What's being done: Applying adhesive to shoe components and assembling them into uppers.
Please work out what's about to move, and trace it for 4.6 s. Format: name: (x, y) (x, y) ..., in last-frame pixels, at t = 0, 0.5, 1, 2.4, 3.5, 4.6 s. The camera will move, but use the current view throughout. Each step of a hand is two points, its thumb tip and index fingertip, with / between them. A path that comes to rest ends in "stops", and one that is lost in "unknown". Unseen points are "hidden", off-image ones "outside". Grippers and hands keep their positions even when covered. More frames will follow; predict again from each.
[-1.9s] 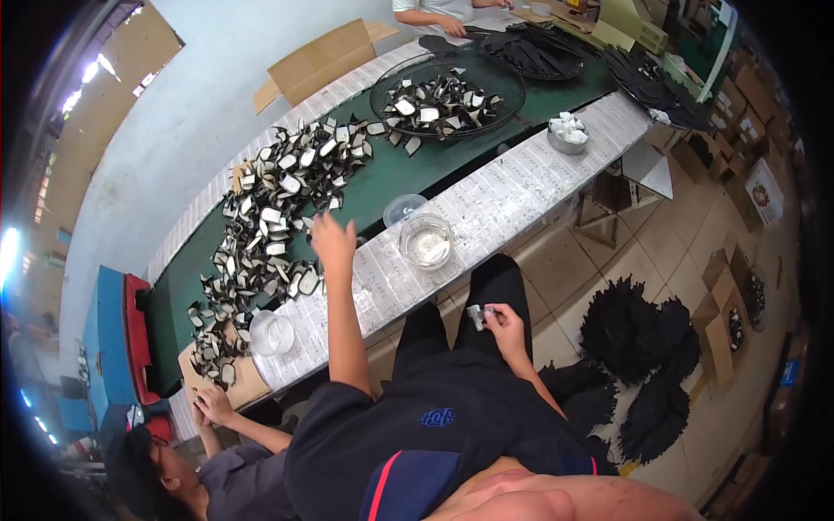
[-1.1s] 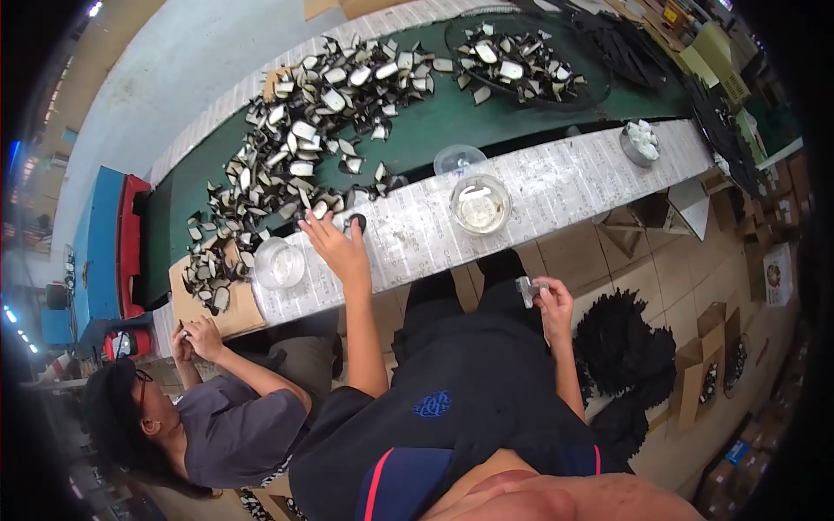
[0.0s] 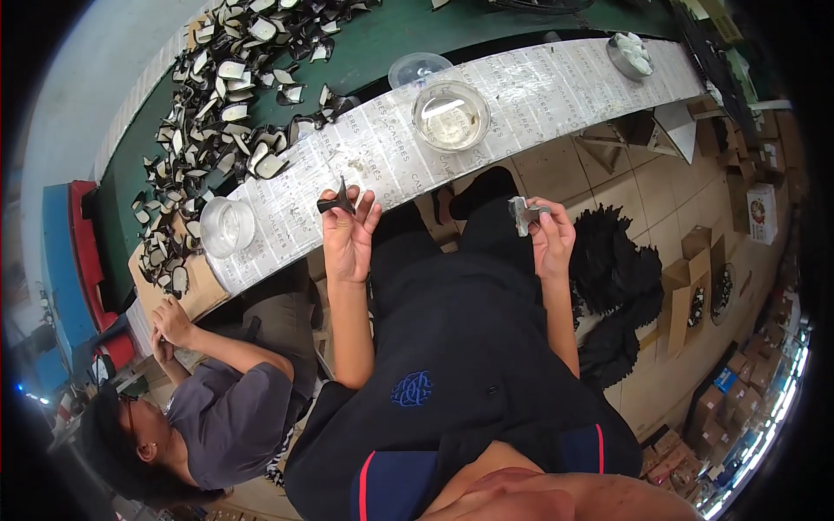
metal clip applicator with white pad: (523, 215) (513, 211) (459, 184) (477, 251) (418, 252) (422, 262)
black and cream shoe heel: (336, 201) (309, 203) (352, 222) (412, 255) (395, 238) (399, 241)
left hand: (335, 209)/(330, 191) (301, 220)/(309, 202) (329, 228)/(342, 205) (404, 273)/(412, 255) (393, 253)/(393, 231) (392, 255)/(395, 237)
right hand: (546, 214)/(540, 202) (535, 208)/(527, 197) (482, 179)/(477, 164) (498, 250)/(493, 232) (434, 273)/(428, 265) (441, 272)/(438, 255)

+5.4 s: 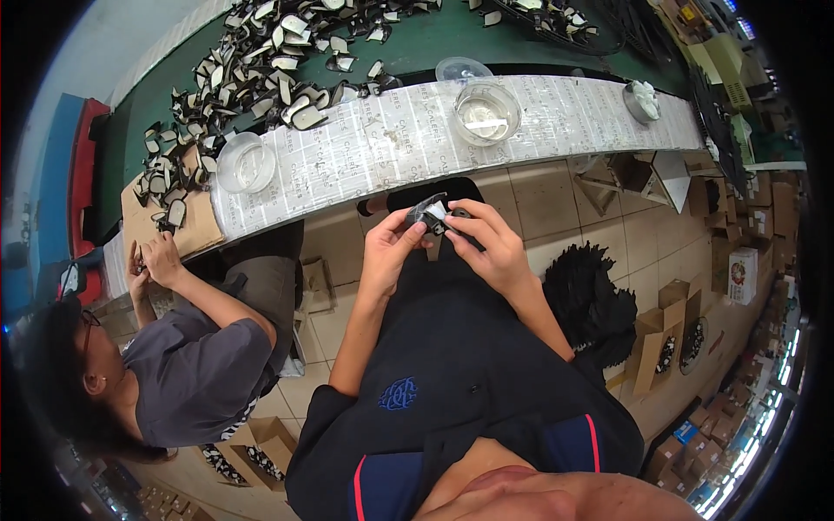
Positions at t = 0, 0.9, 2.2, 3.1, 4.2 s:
metal clip applicator with white pad: (447, 216) (469, 204) (448, 214) (482, 198) (495, 226)
black and cream shoe heel: (429, 214) (429, 213) (426, 210) (428, 213) (480, 306)
left hand: (421, 224)/(425, 210) (414, 219)/(425, 209) (415, 217)/(424, 210) (406, 214)/(423, 210) (440, 284)/(475, 299)
right hand: (454, 237)/(453, 222) (481, 218)/(485, 200) (458, 229)/(459, 212) (497, 208)/(500, 193) (511, 227)/(511, 214)

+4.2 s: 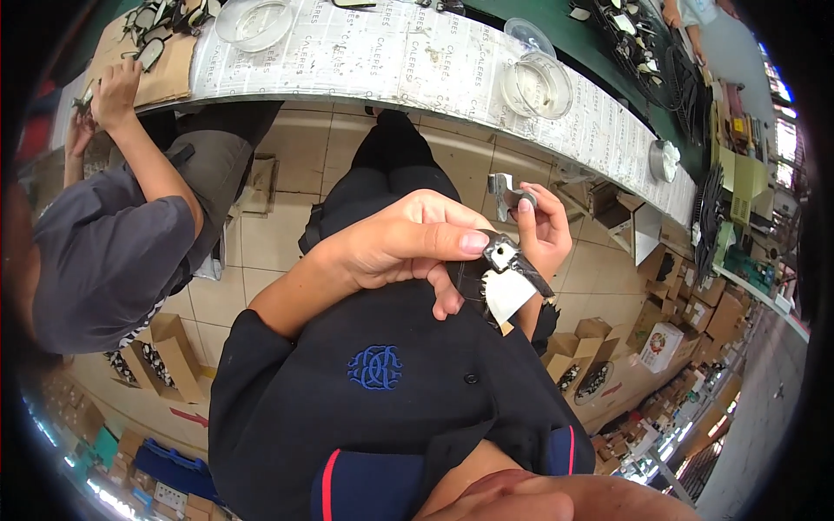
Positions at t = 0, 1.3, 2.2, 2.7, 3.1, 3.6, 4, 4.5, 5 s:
metal clip applicator with white pad: (507, 195) (507, 189) (573, 233) (565, 211) (552, 200) (538, 201) (538, 188) (518, 152) (485, 157)
black and cream shoe heel: (508, 279) (404, 233) hidden hidden hidden hidden hidden hidden hidden
black and cream shoe heel: outside outside outside (374, 6) (389, 14) (426, 36) (436, 47) (448, 128) (447, 137)
left hand: (477, 235)/(495, 267) (409, 239)/(444, 227) (636, 19)/outside (357, 14)/outside (367, 20)/(365, 12) (408, 47)/(390, 20) (420, 46)/(428, 33) (425, 129)/(428, 111) (425, 144)/(431, 133)
right hand: (524, 204)/(529, 192) (524, 199)/(530, 187) (581, 244)/(587, 239) (571, 219)/(577, 214) (551, 210)/(555, 204) (543, 211)/(550, 205) (545, 197)/(549, 190) (525, 168)/(534, 158) (479, 184)/(496, 172)

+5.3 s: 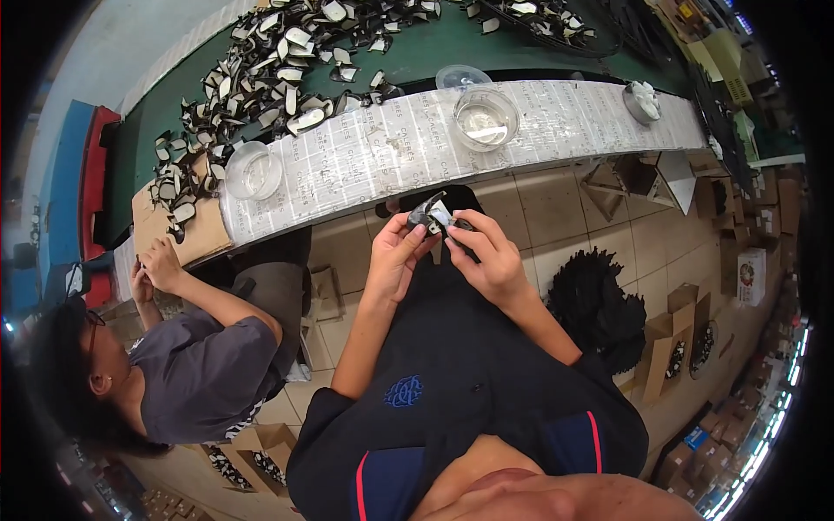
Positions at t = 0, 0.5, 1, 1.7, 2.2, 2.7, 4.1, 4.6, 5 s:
metal clip applicator with white pad: (448, 221) (448, 225) (457, 221) (455, 203) (470, 198) (448, 216) (460, 204) (496, 195) (549, 135)
right hand: (455, 244)/(457, 231) (459, 244)/(462, 229) (470, 236)/(473, 221) (463, 225)/(464, 209) (482, 210)/(487, 195) (459, 229)/(461, 212) (466, 222)/(472, 206) (503, 205)/(510, 192) (566, 138)/(563, 132)

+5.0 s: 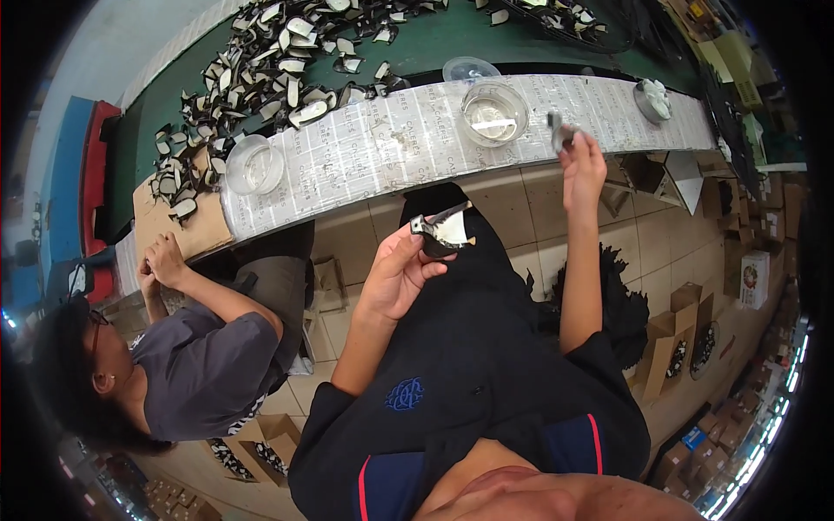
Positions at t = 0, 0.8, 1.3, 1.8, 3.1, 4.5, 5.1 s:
metal clip applicator with white pad: (559, 133) (557, 93) (554, 94) (509, 189) (539, 104) (525, 108) (529, 107)
black and cream shoe heel: (444, 229) (439, 233) (464, 217) (441, 194) (406, 280) hidden hidden
left hand: (413, 232)/(438, 218) (440, 241)/(463, 218) (463, 219)/(483, 196) (432, 211)/(434, 192) (416, 292)/(430, 263) (344, 47)/(307, 30) (333, 32)/(326, 32)
right hand: (577, 137)/(573, 130) (570, 99)/(563, 93) (569, 101)/(562, 94) (531, 202)/(537, 184) (558, 105)/(554, 98) (534, 101)/(531, 100) (536, 98)/(534, 97)

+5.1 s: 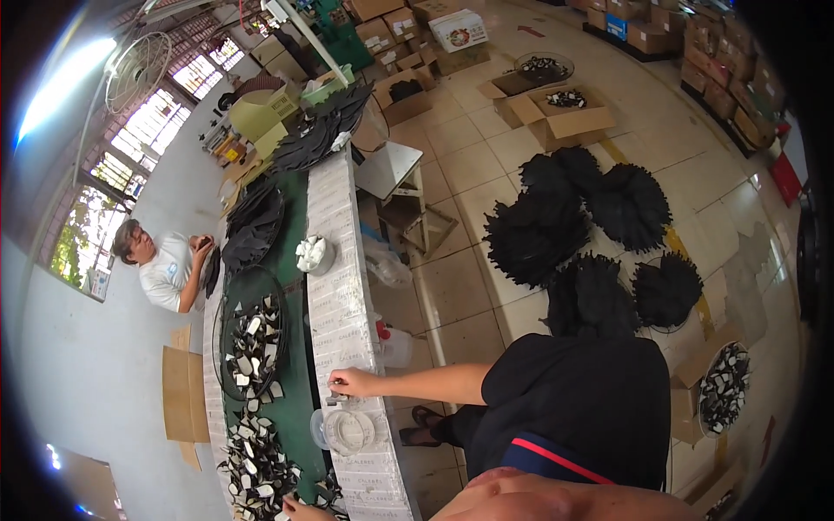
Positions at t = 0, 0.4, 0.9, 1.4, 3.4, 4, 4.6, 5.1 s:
metal clip applicator with white pad: (338, 395) (329, 405) (345, 395) (402, 493) (395, 489) (398, 490) (403, 495) (406, 499)
black and cream shoe heel: hidden (316, 520) (396, 506) (409, 491) (413, 490) (410, 496) stops
left hand: (288, 503)/(288, 506) (298, 516)/(301, 508) (389, 512)/(391, 498) (416, 496)/(405, 489) (423, 499)/(415, 490) (416, 509)/(414, 495) stops
right hand: (329, 391)/(330, 388) (325, 392)/(327, 389) (345, 384)/(343, 384) (421, 488)/(405, 495) (410, 482)/(395, 486) (407, 483)/(392, 482) unknown

